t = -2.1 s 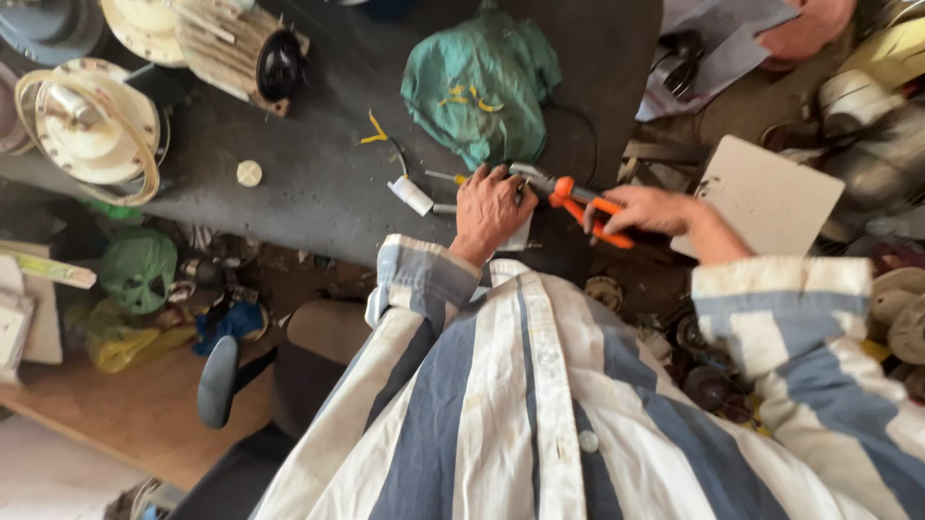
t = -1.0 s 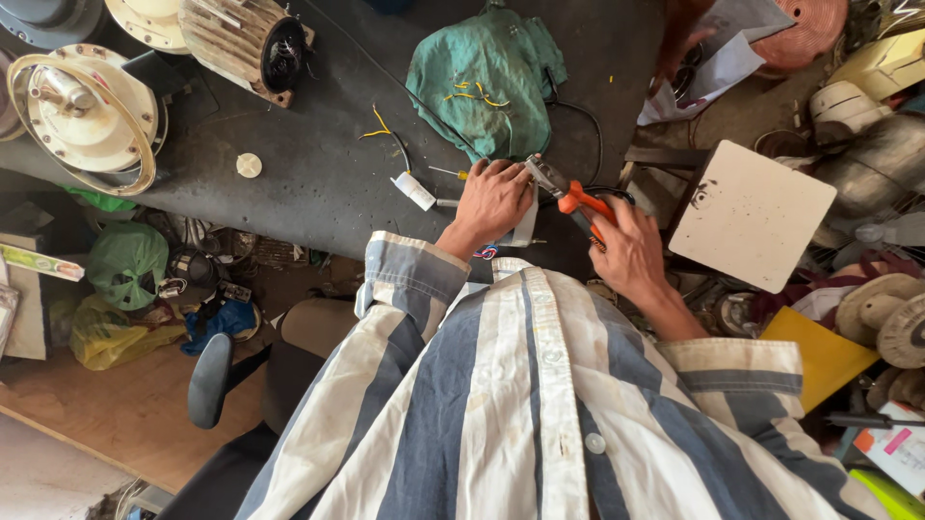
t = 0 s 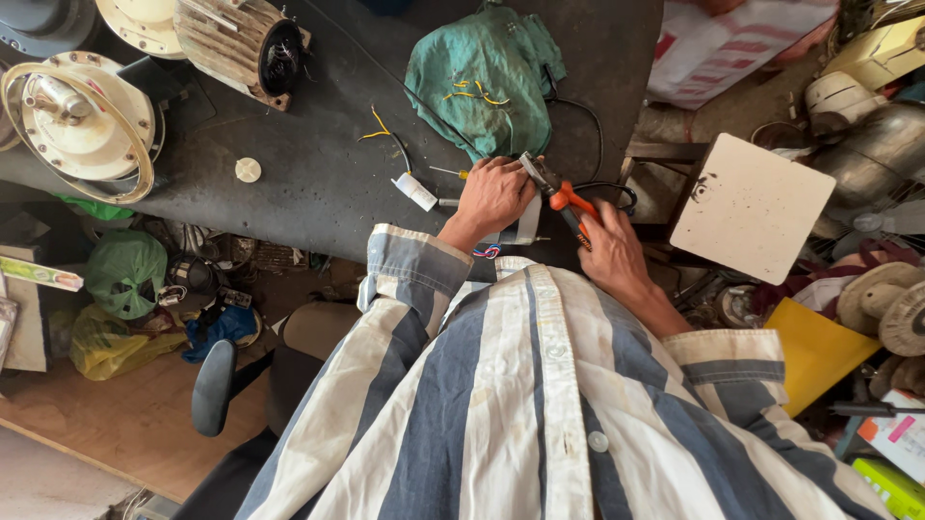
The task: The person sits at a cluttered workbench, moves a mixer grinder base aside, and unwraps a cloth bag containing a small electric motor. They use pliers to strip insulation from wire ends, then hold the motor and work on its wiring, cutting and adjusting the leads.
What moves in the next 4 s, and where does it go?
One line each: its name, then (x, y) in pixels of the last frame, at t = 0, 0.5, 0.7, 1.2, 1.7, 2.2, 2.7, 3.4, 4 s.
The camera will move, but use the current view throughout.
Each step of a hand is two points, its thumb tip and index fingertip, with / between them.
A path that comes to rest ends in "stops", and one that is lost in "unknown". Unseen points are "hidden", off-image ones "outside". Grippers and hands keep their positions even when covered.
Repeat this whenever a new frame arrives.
orange-handled pliers: (564, 195) (563, 198) (568, 197) (580, 184) (575, 122) (554, 117) stops
left hand: (531, 180)/(538, 161) (532, 181)/(541, 162) (535, 178)/(524, 185) (538, 176)/(532, 182) (551, 186)/(533, 180) (532, 184)/(521, 186) (474, 168)/(452, 131) (424, 175)/(400, 123) (473, 201)/(465, 145)
right hand: (586, 245)/(583, 211) (588, 248)/(580, 220) (595, 246)/(582, 233) (608, 227)/(593, 224) (579, 166)/(586, 135) (537, 186)/(536, 175) (539, 184)/(548, 175) (560, 172)/(563, 173) (523, 163)/(520, 153)

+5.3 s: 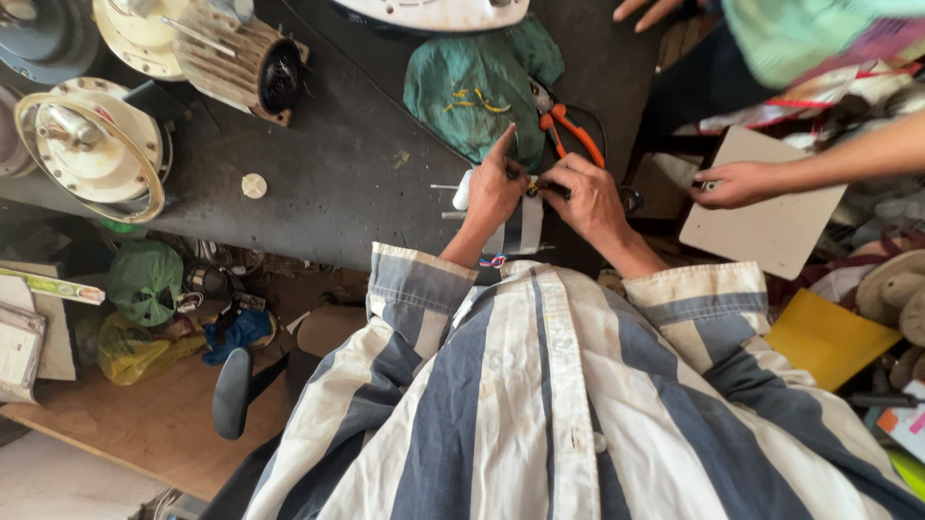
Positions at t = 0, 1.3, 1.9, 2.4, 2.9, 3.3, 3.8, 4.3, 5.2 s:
left hand: (523, 182)/(509, 126) (534, 181)/(525, 130) stops
right hand: (543, 193)/(543, 181) (561, 190)/(565, 179) (554, 193)/(561, 185) (556, 194)/(564, 179) (547, 190)/(553, 189) (552, 193)/(558, 179) (545, 186)/(542, 193) (541, 194)/(550, 183) (544, 192)/(551, 194)

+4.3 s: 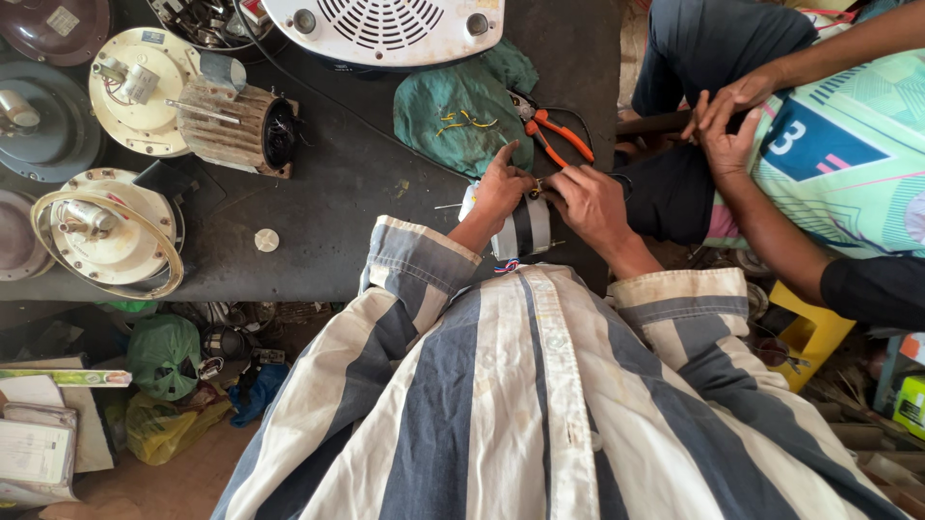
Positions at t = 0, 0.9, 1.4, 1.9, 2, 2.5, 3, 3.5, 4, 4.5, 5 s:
right hand: (544, 196)/(550, 184) (544, 194)/(549, 194) (544, 195)/(549, 185) (555, 187)/(550, 202) (554, 192)/(557, 180) (540, 188)/(542, 201) (542, 196)/(550, 188) (545, 179)/(543, 201) (543, 195)/(544, 185) (539, 199)/(546, 190) (543, 195)/(549, 194)

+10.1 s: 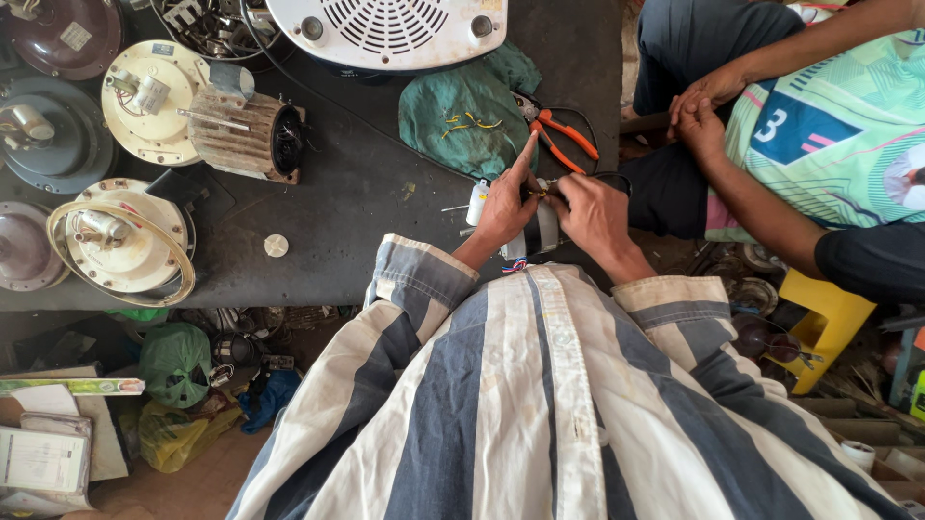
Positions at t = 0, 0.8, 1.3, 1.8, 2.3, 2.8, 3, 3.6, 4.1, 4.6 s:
small grey electric motor with leads: (528, 227) (528, 227) (528, 227) (528, 227) (526, 225) (515, 219) (508, 220) (503, 222) (454, 249) (436, 254)
white capacitor with yellow-tipped wires: (478, 202) (477, 203) (477, 201) (478, 202) (477, 201) (477, 209) (473, 198) (474, 188) (449, 196) (426, 201)
left hand: (531, 199)/(531, 130) (531, 198)/(528, 128) (532, 198)/(530, 128) (530, 197)/(529, 127) (531, 197)/(523, 131) (505, 232)/(476, 173) (508, 244)/(455, 193) (518, 257)/(456, 186) (463, 273)/(395, 232) (439, 277)/(389, 245)
right hand: (548, 199)/(563, 197) (548, 199)/(558, 195) (550, 193)/(555, 194) (552, 200)/(560, 189) (544, 192)/(551, 188) (590, 216)/(594, 204) (564, 222)/(567, 198) (563, 217)/(559, 200) (531, 218)/(527, 209) (552, 237)/(551, 227)

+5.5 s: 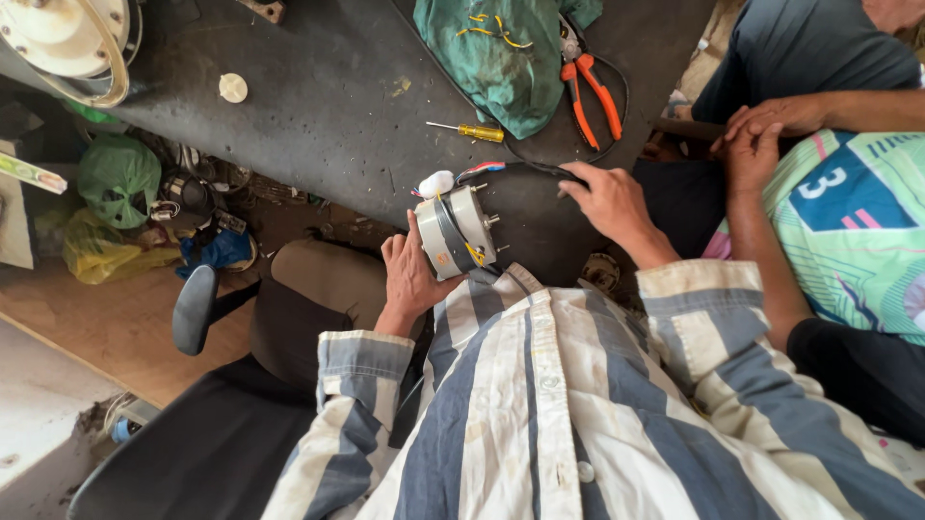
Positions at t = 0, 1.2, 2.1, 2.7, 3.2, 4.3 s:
small grey electric motor with leads: (454, 233) (500, 180) (456, 212) stops
white capacitor with yellow-tipped wires: (437, 183) (530, 154) (499, 186) (496, 189) stops
left hand: (464, 280)/(407, 214) (522, 216)/(474, 123) (455, 255)/(416, 173) (450, 260)/(408, 174) (447, 260)/(404, 173) (443, 256)/(400, 171)
right hand: (563, 181)/(563, 166) (632, 220)/(628, 209) (529, 223)/(532, 196) (513, 204)/(503, 205) (525, 215)/(512, 197) (505, 214)/(509, 200)

